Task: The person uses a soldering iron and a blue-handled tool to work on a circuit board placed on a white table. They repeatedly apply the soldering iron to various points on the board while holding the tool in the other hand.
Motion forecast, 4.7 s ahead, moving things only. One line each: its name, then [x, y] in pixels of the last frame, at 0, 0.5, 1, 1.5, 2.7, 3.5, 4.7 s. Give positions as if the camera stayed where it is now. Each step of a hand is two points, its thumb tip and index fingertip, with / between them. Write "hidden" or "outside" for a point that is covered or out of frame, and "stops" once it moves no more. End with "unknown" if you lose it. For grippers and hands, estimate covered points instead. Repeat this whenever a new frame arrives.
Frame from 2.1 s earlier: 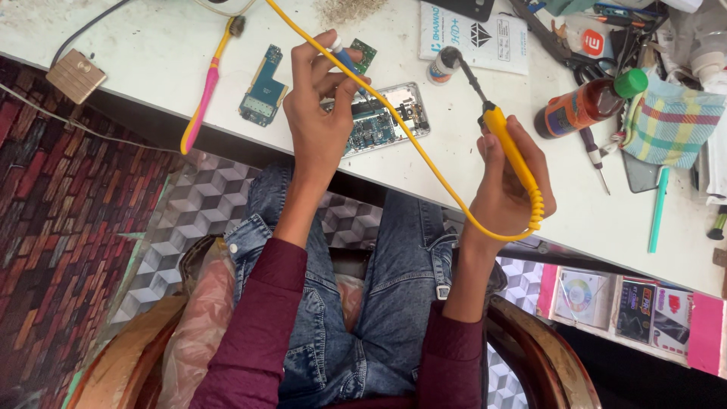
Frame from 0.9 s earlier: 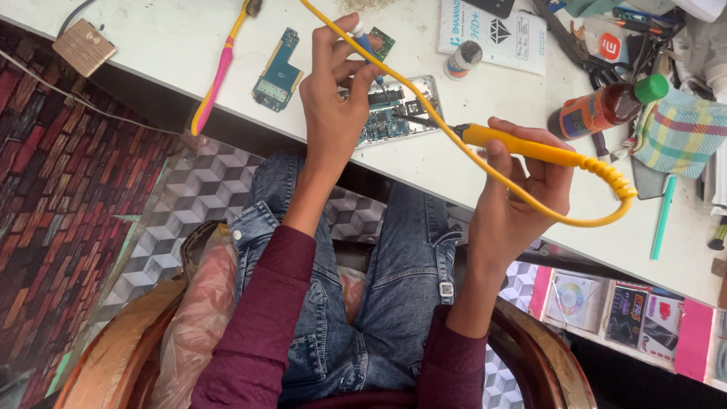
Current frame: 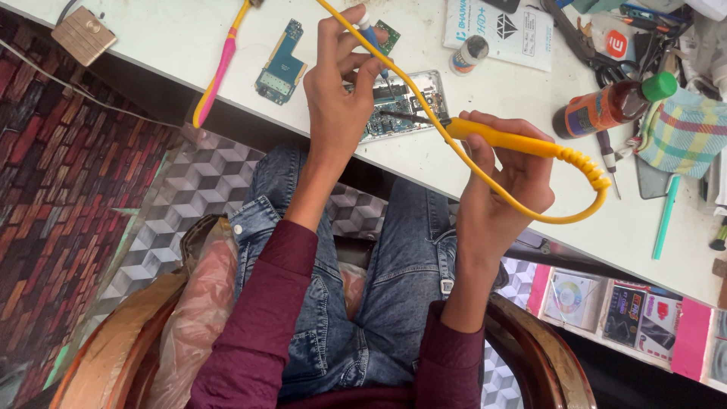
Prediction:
yellow soldering iron: [488, 136] [478, 136] [462, 119] [469, 65] [449, 70] [452, 76] [471, 100]
blue-handled screwdriver: [374, 44] [374, 45] [372, 44] [387, 51] [394, 63] [386, 55] [390, 37]
left hand: [380, 58]/[360, 15] [381, 60]/[362, 17] [381, 59]/[363, 14] [389, 65]/[380, 20] [381, 74]/[394, 30] [380, 64]/[385, 20] [383, 49]/[379, 2]
right hand: [475, 137]/[499, 128] [461, 136]/[485, 127] [448, 123]/[466, 104] [446, 72]/[458, 62] [438, 78]/[438, 59] [434, 86]/[444, 69] [452, 105]/[459, 97]

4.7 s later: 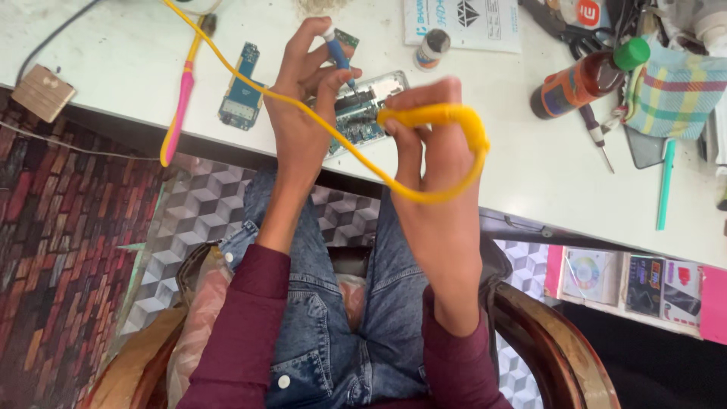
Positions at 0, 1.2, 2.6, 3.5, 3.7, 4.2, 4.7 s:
yellow soldering iron: [415, 115] [431, 132] [536, 121] [491, 117] [503, 121] [494, 141] [478, 136]
right hand: [398, 122]/[401, 114] [413, 131]/[424, 117] [529, 125]/[551, 118] [485, 120]/[504, 115] [503, 123]/[522, 121] [480, 130]/[511, 123] [471, 132]/[498, 121]

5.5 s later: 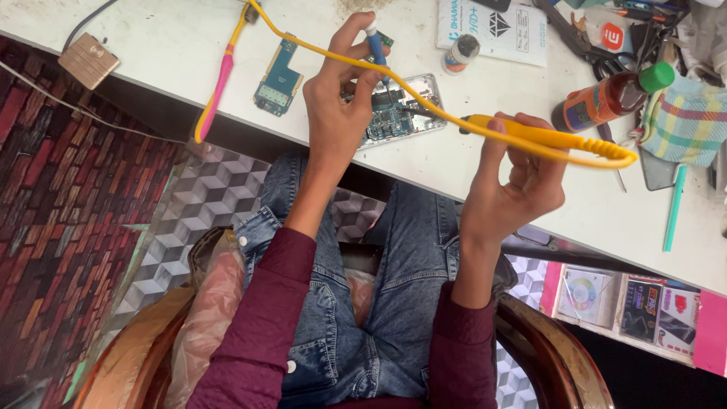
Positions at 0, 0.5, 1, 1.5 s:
blue-handled screwdriver: [377, 51] [379, 53] [382, 52] [401, 70]
left hand: [377, 68]/[366, 17] [382, 73]/[369, 19] [392, 67]/[375, 23] [392, 91]/[403, 45]

